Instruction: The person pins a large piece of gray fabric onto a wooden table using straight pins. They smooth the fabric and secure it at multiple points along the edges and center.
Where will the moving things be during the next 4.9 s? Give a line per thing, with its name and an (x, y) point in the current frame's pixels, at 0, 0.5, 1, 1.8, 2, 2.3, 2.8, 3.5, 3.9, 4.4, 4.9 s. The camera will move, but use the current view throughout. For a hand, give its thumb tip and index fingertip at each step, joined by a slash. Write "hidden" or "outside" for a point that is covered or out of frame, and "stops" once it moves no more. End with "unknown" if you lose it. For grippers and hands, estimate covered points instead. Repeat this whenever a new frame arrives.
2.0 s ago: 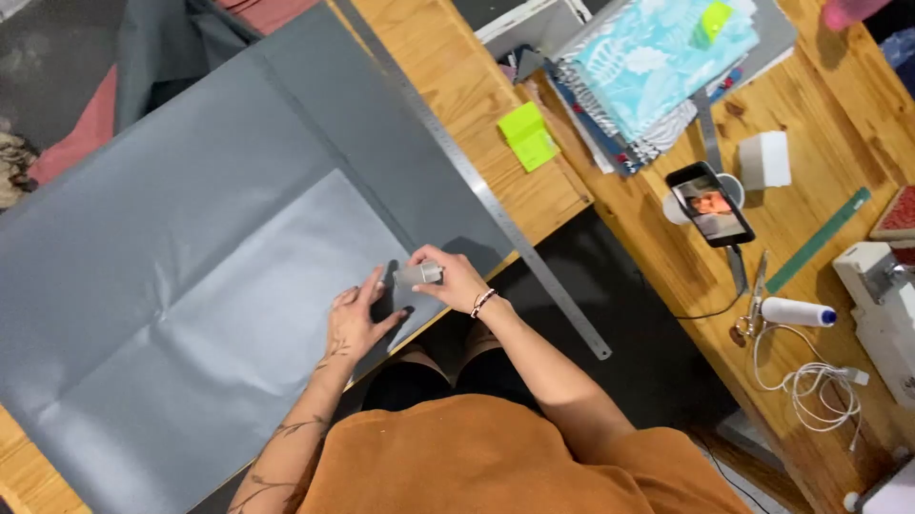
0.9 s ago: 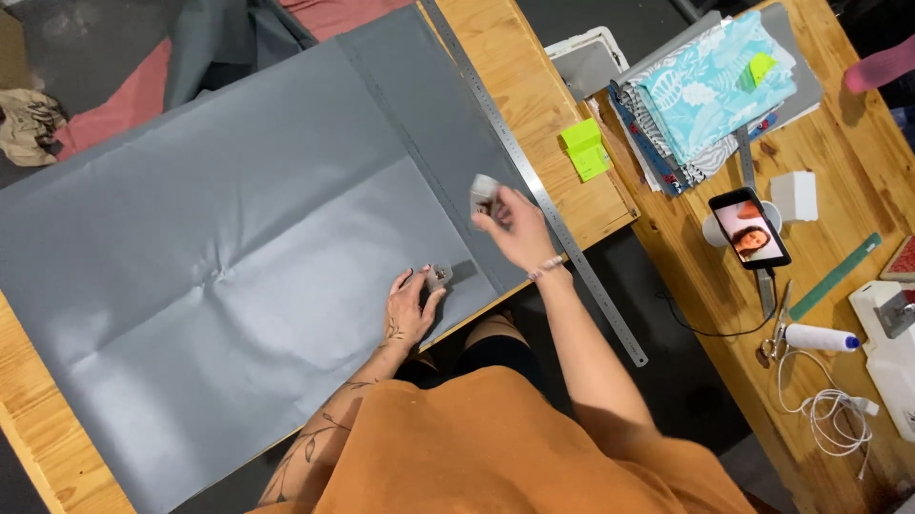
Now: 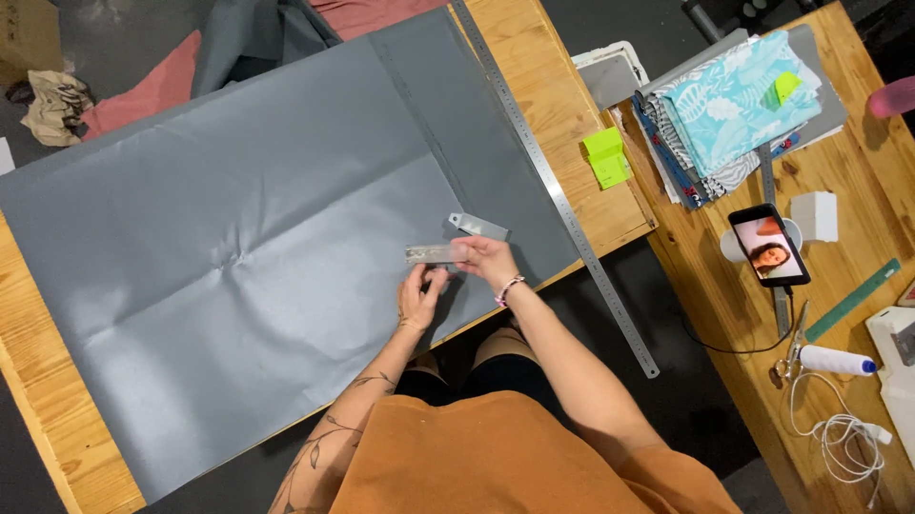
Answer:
clear plastic pin case: (436, 254) (409, 244) (410, 243) (375, 246) (369, 248) (368, 251) (371, 251) (350, 232) stops
straight pin: hidden hidden hidden hidden hidden hidden hidden hidden (524, 263) (501, 284) (500, 286)
left hand: (446, 271)/(438, 268) (413, 251)/(412, 241) (422, 251)/(415, 242) (371, 249)/(389, 243) (367, 250)/(383, 245) (367, 251)/(379, 251) (372, 251)/(380, 258) (427, 256)/(424, 255) (476, 305)/(481, 279) (485, 303)/(496, 274) (485, 299)/(494, 276)
right hand: (461, 248)/(455, 239) (435, 247)/(440, 235) (433, 250)/(439, 240) (419, 225)/(420, 217) (423, 225)/(424, 217) (424, 227)/(419, 219) (444, 254)/(447, 225) (444, 243)/(456, 241) (526, 263)/(527, 257) (503, 289)/(504, 286) (502, 291)/(503, 287)

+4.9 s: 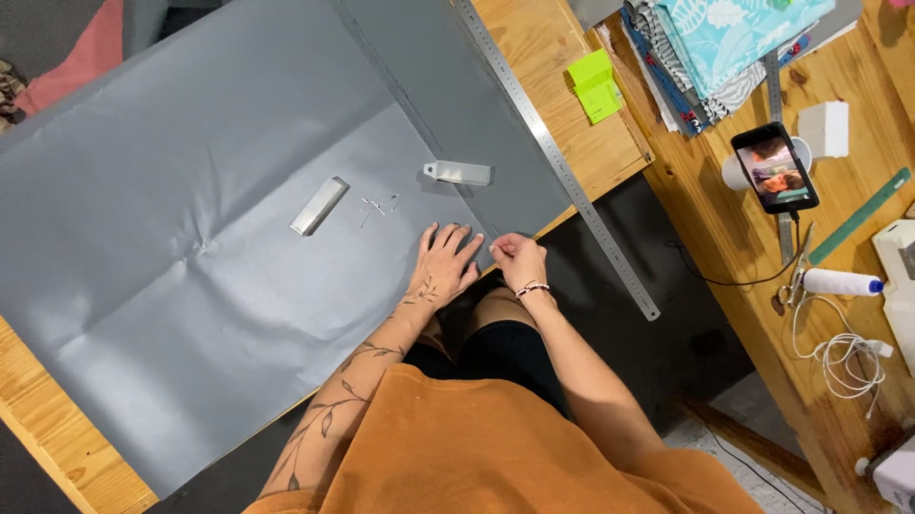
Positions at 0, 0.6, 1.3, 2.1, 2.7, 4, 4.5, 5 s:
clear plastic case lid with hang tab: (459, 173) (459, 173) (459, 173) (459, 173) (473, 141) (553, 100) stops
clear plastic pin case: (319, 206) (319, 206) (319, 206) (319, 206) (319, 206) (319, 206) (338, 197) (355, 172)
left hand: (473, 264)/(480, 238) (470, 254)/(479, 234) (468, 257)/(477, 236) (472, 261)/(480, 238) (472, 263)/(484, 235) (460, 256)/(463, 246) (338, 210)/(324, 188) (359, 186)/(345, 164)
right hand: (492, 250)/(492, 247) (493, 249)/(494, 246) (491, 244)/(490, 242) (485, 238)/(495, 234) (479, 168)/(492, 147) (391, 216)/(403, 208) (378, 184)/(389, 186) (375, 167)/(365, 169)

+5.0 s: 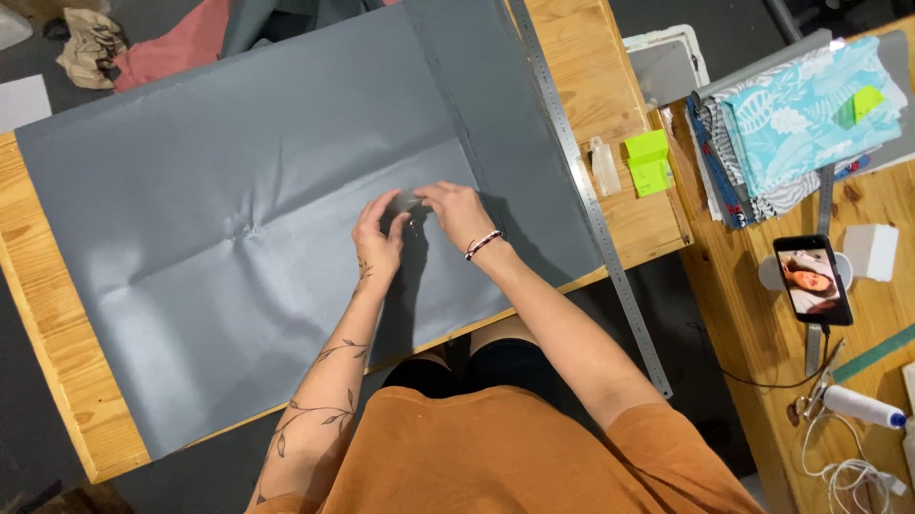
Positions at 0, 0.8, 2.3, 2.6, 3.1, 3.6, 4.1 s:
clear plastic pin case: (406, 200) (648, 125) (630, 141) stops
small bunch of straight pins: (412, 224) hidden (408, 231) (404, 234) (420, 228) (550, 195) (547, 201)
straight pin: hidden hidden hidden hidden (390, 223) (383, 202) (441, 238)
left hand: (407, 213)/(399, 191) (427, 218)/(435, 205) (435, 299)/(435, 296) (433, 302)/(434, 298) (409, 278)/(416, 275) (395, 225)/(391, 215) (439, 232)/(437, 228)
right hand: (426, 199)/(416, 199) (622, 131)/(652, 124) (406, 241)/(412, 228) (398, 245)/(405, 232) (418, 231)/(423, 229) (545, 194)/(551, 197) (446, 244)/(452, 228)

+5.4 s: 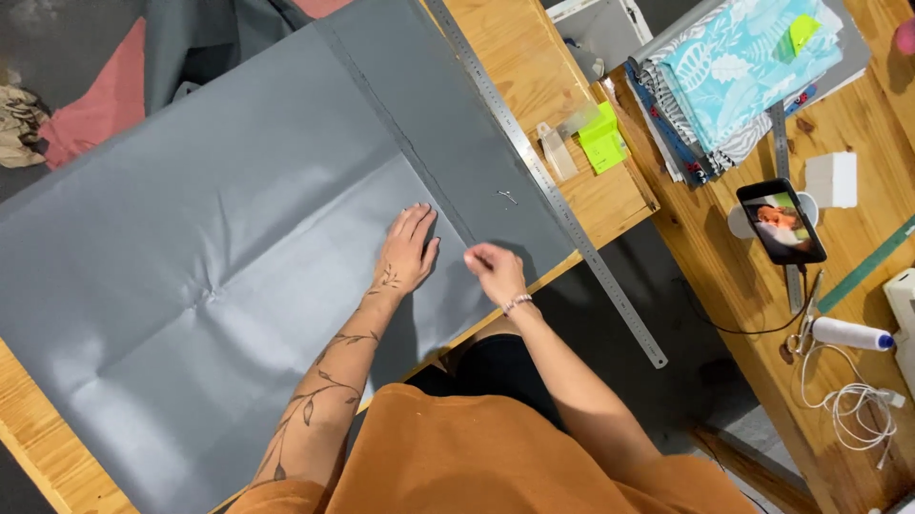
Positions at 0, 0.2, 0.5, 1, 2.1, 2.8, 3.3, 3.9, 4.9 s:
straight pin: (466, 251) (449, 223) (444, 226) (440, 222) (442, 218) (437, 212) stops
straight pin: hidden hidden hidden hidden hidden hidden (513, 202) (485, 218) (451, 227)
left hand: (437, 238)/(434, 212) (436, 237)/(433, 210) (432, 236)/(430, 208) (429, 233)/(424, 204) (429, 232)/(432, 213) (430, 235)/(438, 208) (431, 237)/(436, 207) (432, 238)/(418, 189) (416, 217)/(381, 166)
right hand: (465, 257)/(465, 256) (448, 228)/(452, 222) (445, 229)/(447, 225) (445, 227)/(443, 224) (445, 224)/(456, 221) (511, 202)/(520, 204) (515, 205)/(520, 204) (488, 221)/(485, 219) (461, 237)/(460, 236)

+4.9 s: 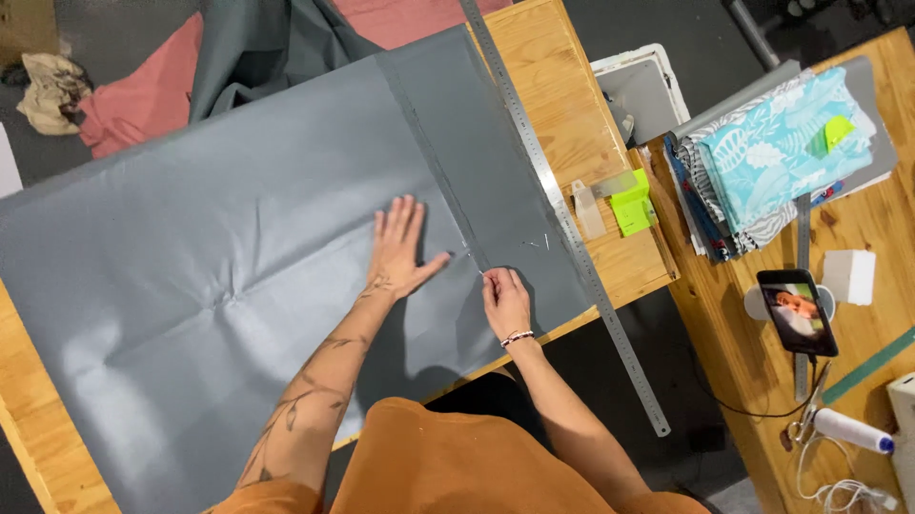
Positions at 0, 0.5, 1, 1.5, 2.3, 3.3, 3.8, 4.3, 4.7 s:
straight pin: (479, 270) (489, 268) (423, 263) (423, 232) (165, 440) (129, 509) (121, 513) (131, 512) (131, 512)
left hand: (449, 257)/(423, 204) (238, 416)/(190, 411) (301, 339)/(242, 330) (267, 321)/(223, 307) (137, 503)/(121, 487) outside outside/(150, 504) outside/(158, 509) outside
right hand: (487, 281)/(487, 279) (492, 274)/(491, 269) (425, 269)/(427, 271) (421, 241)/(424, 242) (164, 443)/(166, 441) (128, 509)/(135, 503) (124, 513)/(114, 505) (109, 497)/(101, 492) (285, 417)/(269, 382)

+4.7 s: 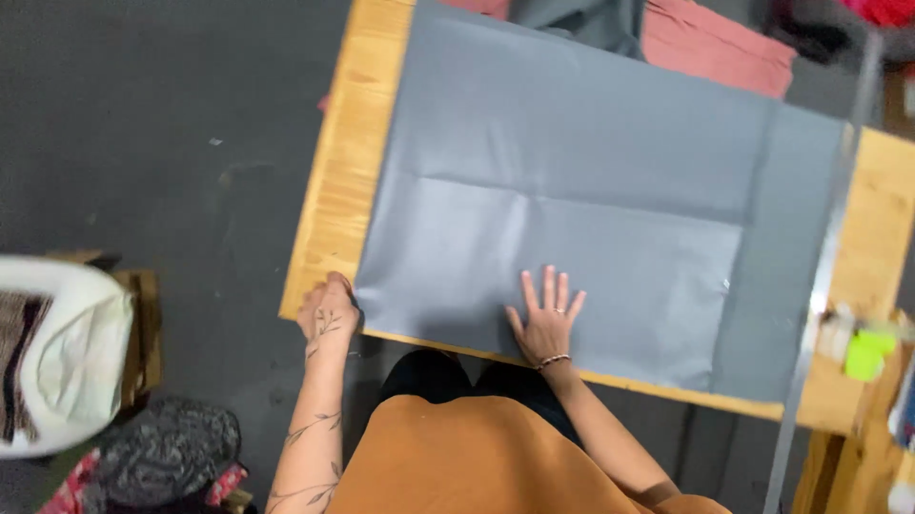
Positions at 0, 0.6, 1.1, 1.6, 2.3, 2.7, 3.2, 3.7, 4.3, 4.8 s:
straight pin: (725, 283) (725, 283) (725, 283) (717, 289) (719, 291) (719, 291) (667, 338) (554, 311) (491, 347) (493, 356)
left hand: (343, 304)/(345, 297) (562, 350)/(578, 330) (613, 359)/(615, 349) (656, 379)/(665, 372) (664, 386)/(675, 385) (657, 386)/(673, 384) (589, 318)/(598, 311) (465, 314)/(417, 273) (459, 342)/(473, 339) (466, 373)/(471, 353)
right hand: (509, 307)/(524, 273) (574, 343)/(571, 340) (713, 350)/(722, 351) (711, 296)/(714, 299) (717, 295)/(718, 297) (717, 303)/(720, 301) (668, 340)/(671, 332) (554, 313)/(553, 304) (492, 347)/(490, 342) (493, 361)/(495, 354)

